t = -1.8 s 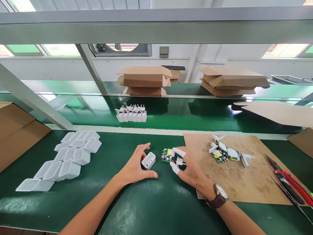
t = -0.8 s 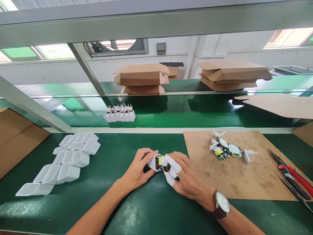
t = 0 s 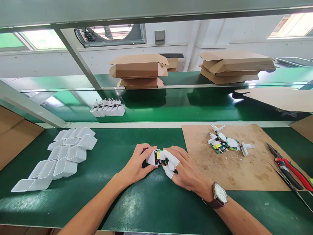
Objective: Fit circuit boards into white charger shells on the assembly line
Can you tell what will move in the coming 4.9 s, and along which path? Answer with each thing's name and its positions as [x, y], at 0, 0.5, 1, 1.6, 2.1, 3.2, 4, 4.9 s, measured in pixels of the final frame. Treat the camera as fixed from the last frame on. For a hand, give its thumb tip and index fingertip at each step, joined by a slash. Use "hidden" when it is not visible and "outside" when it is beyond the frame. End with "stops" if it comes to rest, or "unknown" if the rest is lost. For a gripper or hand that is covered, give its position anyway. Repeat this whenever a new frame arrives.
white charger shell: [152, 158] [152, 158] [155, 162] [157, 157] [159, 159] [159, 160] [159, 160] [178, 155]
circuit board with plug cap: [161, 157] [160, 158] [161, 166] [155, 156] [157, 157] [156, 156] [158, 155] [178, 150]
left hand: [153, 162]/[157, 147] [154, 164]/[157, 148] [156, 166]/[159, 150] [154, 165]/[154, 145] [154, 162]/[154, 151] [159, 166]/[150, 142] [163, 172]/[155, 149] [173, 157]/[177, 145]
right hand: [172, 164]/[162, 154] [173, 165]/[162, 158] [165, 169]/[158, 159] [167, 162]/[159, 158] [166, 164]/[157, 160] [165, 158]/[159, 152] [161, 156]/[158, 161] [175, 154]/[167, 150]

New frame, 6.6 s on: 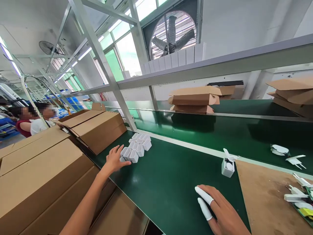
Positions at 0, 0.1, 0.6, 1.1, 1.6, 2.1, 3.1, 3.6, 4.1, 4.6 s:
white charger shell: [121, 158] [122, 160] [152, 163] [192, 170] [191, 170] [192, 170] [192, 170] [191, 169] [188, 169] [189, 166]
circuit board with plug cap: hidden hidden outside outside outside outside outside [238, 201] [204, 184] [206, 180]
circuit board with plug cap: [279, 150] [279, 150] [279, 150] [279, 150] [280, 179] [281, 194] stops
circuit board with plug cap: outside outside outside outside outside [285, 150] [268, 177] stops
left hand: [130, 160]/[126, 146] [127, 161]/[125, 149] [154, 166]/[152, 151] [192, 176]/[192, 155] [191, 176]/[191, 157] [193, 175]/[193, 159] [192, 176]/[191, 159] [193, 177]/[193, 159] [190, 179]/[190, 158] [188, 174]/[187, 155]
right hand: [205, 201]/[195, 187] [204, 201]/[194, 188] [202, 201]/[192, 190] [292, 177]/[282, 160] unknown

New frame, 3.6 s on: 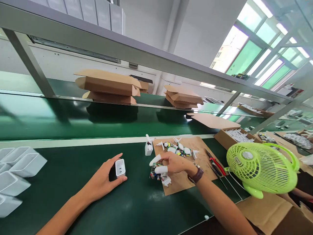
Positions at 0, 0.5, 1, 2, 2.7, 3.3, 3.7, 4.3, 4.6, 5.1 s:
white charger shell: [120, 168] [116, 170] [115, 167] [121, 172] [123, 173] [130, 170] [128, 177] [132, 171] [130, 173] [124, 167]
circuit board with plug cap: [156, 172] [133, 174] [134, 171] [132, 170] [133, 172] [127, 165] [125, 172] [128, 169] [130, 167] [130, 159]
left hand: [123, 174]/[121, 155] [120, 178]/[118, 155] [117, 174]/[113, 154] [119, 177]/[123, 158] [122, 179]/[126, 159] [126, 179]/[120, 153] [124, 176]/[124, 159] [122, 171]/[126, 164] [130, 181]/[124, 160] [123, 173]/[120, 155]
right hand: [155, 172]/[150, 167] [141, 177]/[135, 167] [139, 175]/[136, 166] [142, 177]/[132, 172] [140, 177]/[132, 175] [137, 173]/[131, 167] [135, 175]/[128, 169] [134, 177]/[128, 172] [134, 166]/[127, 170] [133, 171]/[130, 160]

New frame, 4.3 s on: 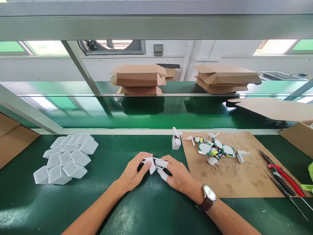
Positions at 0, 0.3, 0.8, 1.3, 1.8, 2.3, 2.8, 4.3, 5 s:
white charger shell: [158, 164] [157, 167] [151, 159] [169, 143] stops
circuit board with plug cap: [155, 162] [157, 160] [157, 153] [168, 137] stops
white charger shell: [74, 170] [74, 170] [74, 170] [74, 170] [77, 161] [128, 161] [146, 158] [148, 163] [151, 163]
circuit board with plug cap: [204, 149] [204, 149] [204, 149] [204, 149] [204, 149] [203, 149] [201, 149] [165, 169] [160, 165]
left hand: [149, 163]/[152, 156] [157, 174]/[149, 154] [151, 164]/[147, 148] [169, 148]/[165, 131] [93, 157]/[87, 154] [131, 165]/[125, 166] [150, 164]/[146, 165] [150, 176]/[149, 151] [148, 167]/[152, 151]
right hand: [161, 170]/[155, 164] [160, 160]/[154, 162] [159, 164]/[156, 153] [162, 179]/[155, 175] [163, 188]/[153, 196] [195, 149]/[189, 143] [213, 157]/[204, 151] [175, 171]/[164, 158] [168, 172]/[162, 169]

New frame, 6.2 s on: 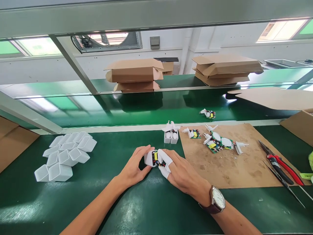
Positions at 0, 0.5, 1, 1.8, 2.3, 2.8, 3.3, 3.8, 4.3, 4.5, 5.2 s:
white charger shell: [150, 158] [152, 160] [152, 157] [154, 159] [154, 160] [153, 160] [150, 161] [149, 161] [151, 155] [152, 156] [155, 136]
circuit board with plug cap: [157, 158] [158, 160] [147, 158] [149, 156] [148, 158] [148, 157] [147, 156] [146, 155] [147, 150] [148, 151] [154, 132]
circuit board with plug cap: [209, 114] [209, 114] [209, 114] [209, 114] [180, 116] [201, 121] [205, 140] stops
left hand: [148, 162]/[151, 146] [153, 164]/[154, 146] [149, 163]/[148, 145] [149, 161]/[148, 152] [147, 162]/[146, 154] [149, 166]/[148, 146] [140, 155]/[147, 147] [139, 154]/[147, 145] [152, 163]/[141, 143] [152, 162]/[143, 144] [157, 140]/[153, 129]
right hand: [169, 165]/[157, 158] [162, 167]/[158, 150] [155, 165]/[147, 160] [156, 165]/[149, 159] [180, 115]/[179, 108] [199, 124]/[199, 119] [158, 166]/[150, 158] [155, 166]/[147, 161] [155, 152]/[151, 156] [155, 152]/[151, 157] [178, 142]/[177, 128]

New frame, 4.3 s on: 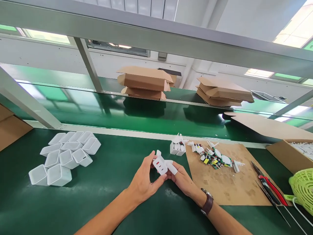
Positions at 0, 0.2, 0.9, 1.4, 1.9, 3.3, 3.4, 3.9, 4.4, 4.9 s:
white charger shell: [160, 165] [161, 166] [162, 145] [166, 148] stops
circuit board with plug cap: [159, 160] [160, 161] [162, 141] [167, 142] stops
white charger shell: [82, 157] [82, 157] [82, 157] [82, 157] [87, 160] [151, 164] [151, 164] [158, 178] [153, 170] [154, 172]
circuit board with plug cap: [207, 155] [207, 155] [207, 155] [207, 159] [206, 163] [164, 179] [167, 169] [171, 166] [166, 173] [163, 173]
left hand: [161, 174]/[153, 152] [162, 173]/[155, 153] [164, 150]/[160, 138] [132, 162]/[130, 146] [89, 165]/[92, 165] [151, 174]/[148, 149] [150, 174]/[149, 150] [161, 194]/[161, 163] [155, 175]/[157, 158] [156, 176]/[160, 163]
right hand: [167, 163]/[159, 166] [167, 163]/[159, 167] [184, 155]/[185, 140] [197, 155]/[192, 147] [207, 165]/[203, 163] [171, 181]/[163, 172] [174, 174]/[168, 164] [175, 173]/[179, 159] [176, 180]/[170, 170] [176, 181]/[168, 178]

